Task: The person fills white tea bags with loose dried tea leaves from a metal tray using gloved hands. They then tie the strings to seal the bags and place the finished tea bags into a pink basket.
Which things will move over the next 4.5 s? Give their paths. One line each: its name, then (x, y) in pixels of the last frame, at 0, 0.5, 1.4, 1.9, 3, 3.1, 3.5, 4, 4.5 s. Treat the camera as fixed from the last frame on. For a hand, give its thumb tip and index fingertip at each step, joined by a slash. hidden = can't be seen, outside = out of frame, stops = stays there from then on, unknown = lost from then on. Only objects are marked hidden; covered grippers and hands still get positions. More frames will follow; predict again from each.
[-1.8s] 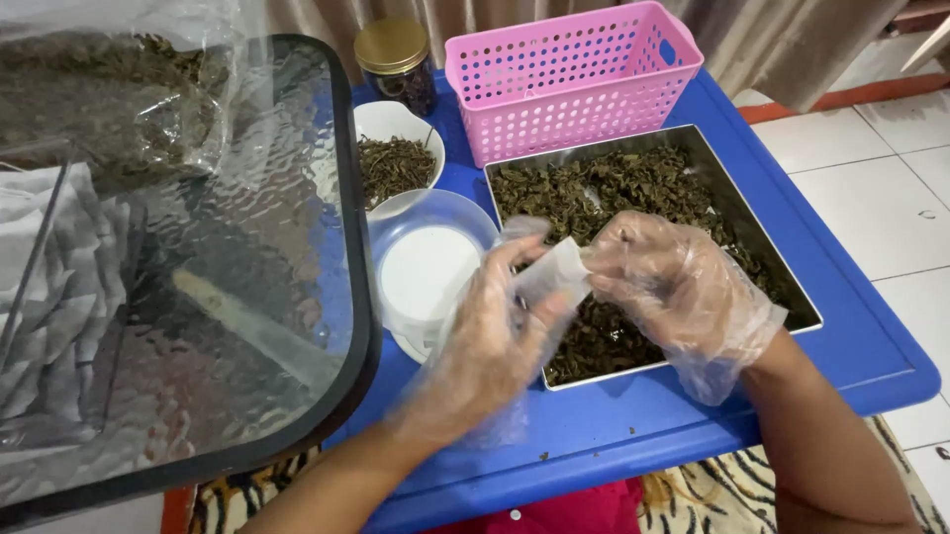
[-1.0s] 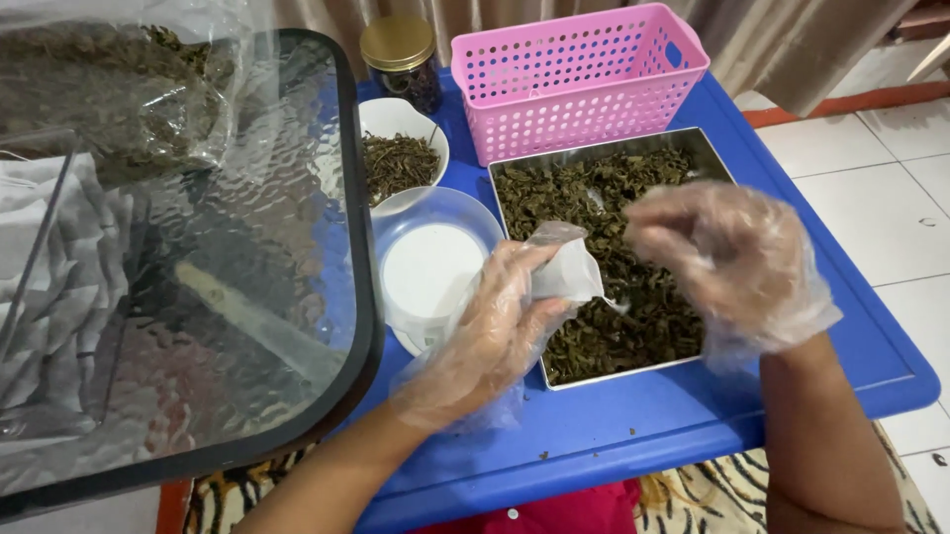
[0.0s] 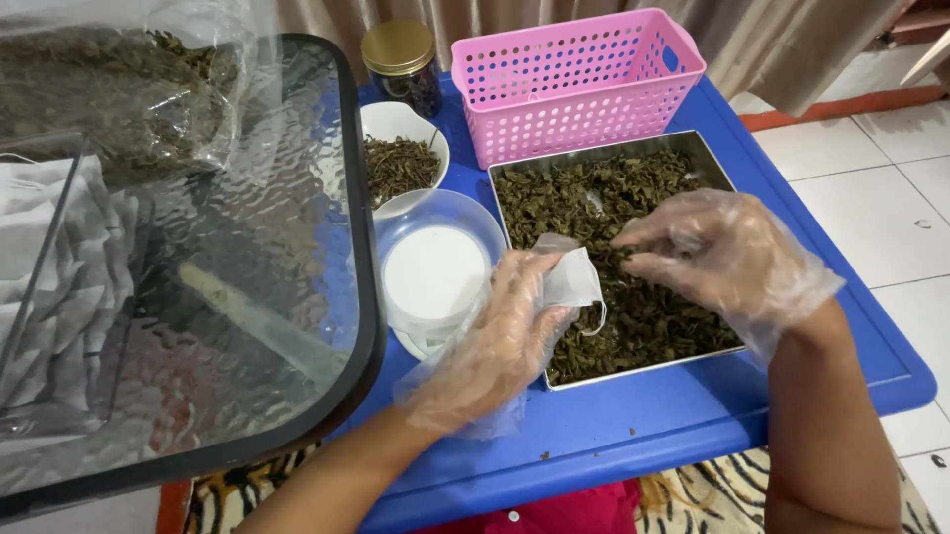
left hand: (568, 307)/(569, 250) (565, 300)/(573, 253) (557, 293)/(552, 247) (590, 314)/(557, 251) (570, 302)/(570, 272) (565, 299)/(560, 266) (574, 311)/(569, 270) (571, 307)/(573, 283) (555, 305)/(549, 274)
right hand: (625, 257)/(618, 246) (610, 292)/(606, 270) (601, 267)/(599, 258) (592, 281)/(581, 265) (601, 290)/(597, 282) (597, 287)/(597, 269) (589, 277)/(587, 270) (577, 290)/(576, 272) (599, 274)/(610, 255)

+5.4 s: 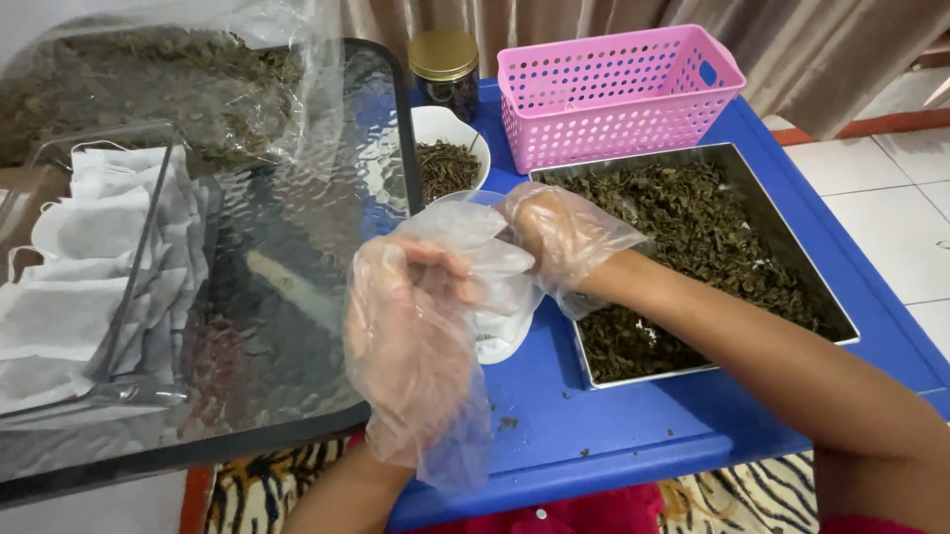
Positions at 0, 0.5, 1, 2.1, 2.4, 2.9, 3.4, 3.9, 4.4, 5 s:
white drawstring tea bag: (553, 274) (495, 275) (495, 275) (486, 268) (482, 277) (495, 271) (589, 286) (578, 299) (577, 286) (59, 124)
left hand: (390, 256)/(433, 259) (404, 255)/(435, 245) (389, 249)/(431, 208) (381, 248)/(378, 197) (420, 239)/(419, 196) (468, 238)/(460, 193) (550, 265)/(551, 268) (551, 271)/(554, 274) (549, 283)/(551, 288) outside
right hand: (506, 240)/(500, 240) (589, 167)/(576, 169) (622, 152)/(615, 139) (505, 248)/(514, 235) (503, 262)/(511, 256) (533, 248)/(504, 249) (581, 238)/(573, 241) (565, 270)/(564, 257) (600, 238)/(614, 234) (602, 206)/(610, 201)

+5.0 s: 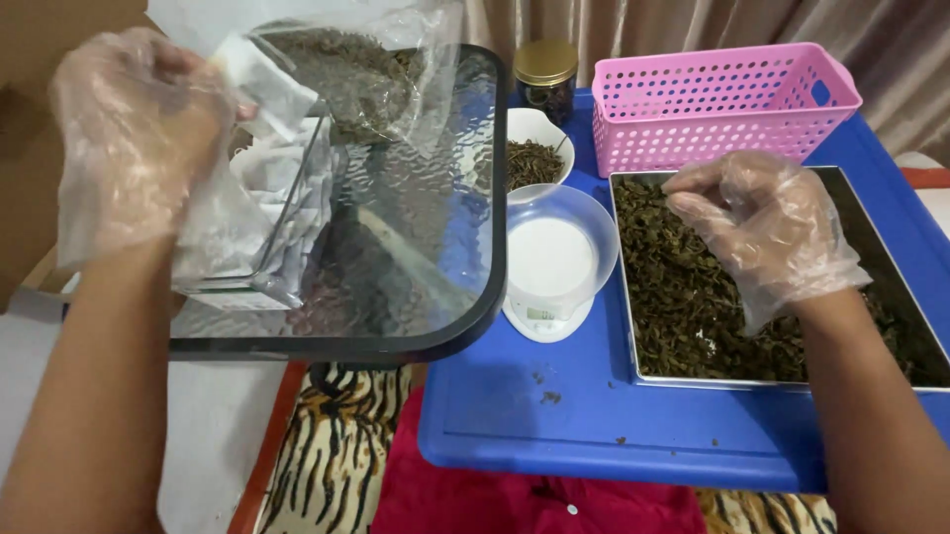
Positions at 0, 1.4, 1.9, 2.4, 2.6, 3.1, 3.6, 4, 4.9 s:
white drawstring tea bag: (267, 86) hidden (265, 137) stops
white drawstring tea bag: hidden hidden hidden hidden (652, 121) (736, 71) (735, 61) (664, 195) (645, 209)
left hand: (209, 86)/(219, 103) (447, 141)/(444, 80) (646, 202)/(656, 153) (603, 180)/(598, 127) (607, 189)/(601, 141) (606, 197)/(594, 142) (616, 200)/(603, 156) (625, 207)/(605, 167) (653, 230)/(651, 231)
right hand: (669, 200)/(676, 195) (722, 177)/(746, 197) (736, 76)/(745, 102) (710, 95)/(705, 106) (707, 106)/(703, 113) (768, 53)/(761, 50) (794, 32)/(792, 30) (696, 169)/(689, 175) (660, 245)/(668, 232)

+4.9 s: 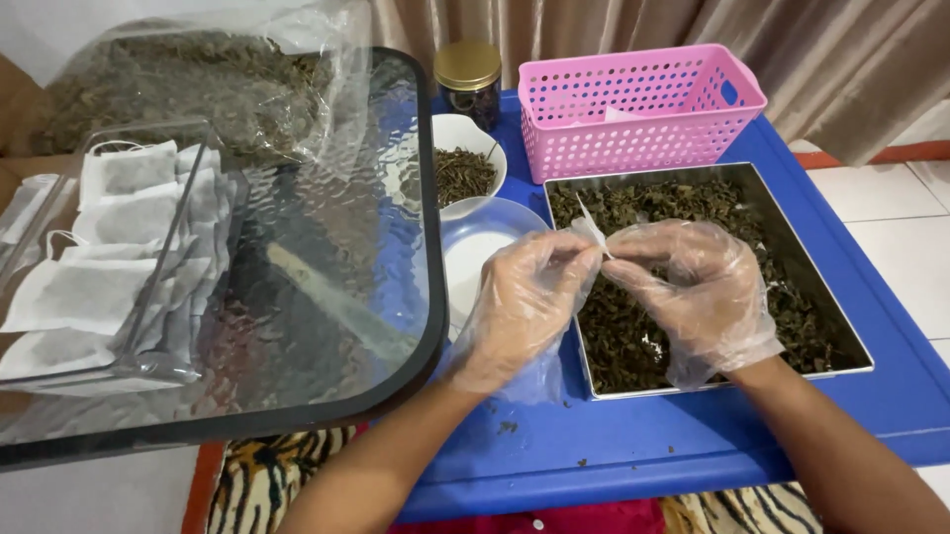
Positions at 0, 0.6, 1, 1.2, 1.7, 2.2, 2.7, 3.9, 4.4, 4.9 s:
white drawstring tea bag: (589, 230) (598, 234) (603, 238) (604, 247) (608, 243) (618, 241) (616, 246) (595, 250) (598, 249) (587, 262)
left hand: (600, 252)/(597, 252) (608, 263)/(605, 254) (606, 268)/(603, 260) (608, 268)/(601, 259) (608, 262)/(599, 249) (603, 264)/(598, 254) (605, 265)/(600, 254) (577, 279)/(590, 277) (569, 265)/(579, 264) (582, 270)/(586, 277)
right hand: (609, 267)/(615, 254) (620, 270)/(619, 263) (623, 269)/(619, 259) (621, 268)/(618, 261) (609, 266)/(612, 258) (608, 271)/(609, 269) (610, 267)/(614, 268) (606, 275)/(623, 263) (641, 285)/(614, 272) (652, 276)/(605, 253)

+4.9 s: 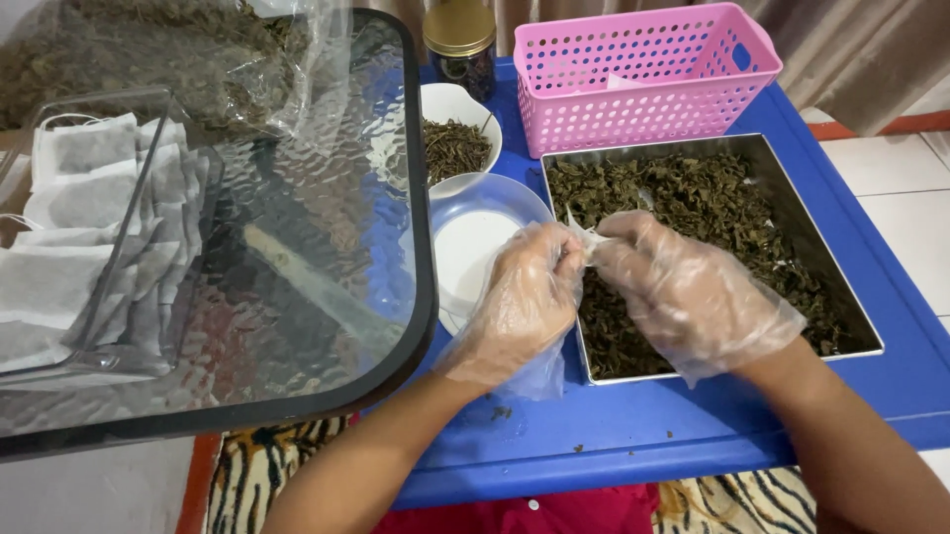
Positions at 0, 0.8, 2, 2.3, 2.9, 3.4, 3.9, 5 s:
white drawstring tea bag: (585, 242) (619, 264) (620, 248) (617, 247) (620, 259) (625, 268) (619, 255) (624, 264)
left hand: (579, 251)/(583, 258) (623, 286)/(617, 230) (615, 270)/(628, 223) (616, 269)/(630, 223) (616, 290)/(617, 237) (634, 288)/(626, 230) (627, 283)/(630, 246) (637, 281)/(646, 257)
right hand: (654, 256)/(604, 231) (627, 273)/(620, 266) (648, 292)/(664, 287) (661, 260)/(661, 249) (657, 255)/(655, 242) (660, 261)/(644, 247) (669, 242)/(667, 237) (716, 236)/(669, 253)

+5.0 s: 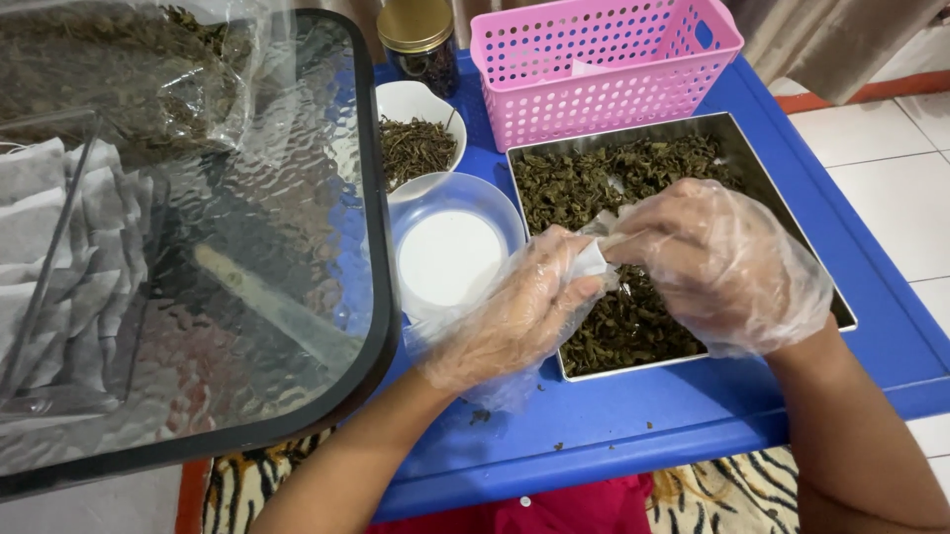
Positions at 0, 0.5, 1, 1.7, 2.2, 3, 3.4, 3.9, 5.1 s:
white drawstring tea bag: (586, 261) (584, 266) (590, 267) (589, 274) (572, 278) (574, 289) (577, 284) (573, 285) (586, 246)
left hand: (597, 280)/(609, 253) (584, 266)/(619, 252) (572, 261)/(589, 244) (577, 256)/(578, 246) (568, 260)/(568, 260) (573, 260)/(570, 269) (565, 257)/(570, 262) (570, 259)/(568, 260) (589, 267)/(581, 233)
right hand: (677, 227)/(632, 247) (625, 271)/(614, 237) (620, 239)/(613, 242) (605, 255)/(606, 171) (583, 294)/(576, 193) (593, 283)/(583, 185) (607, 273)/(575, 219) (632, 317)/(566, 214) (684, 244)/(677, 239)

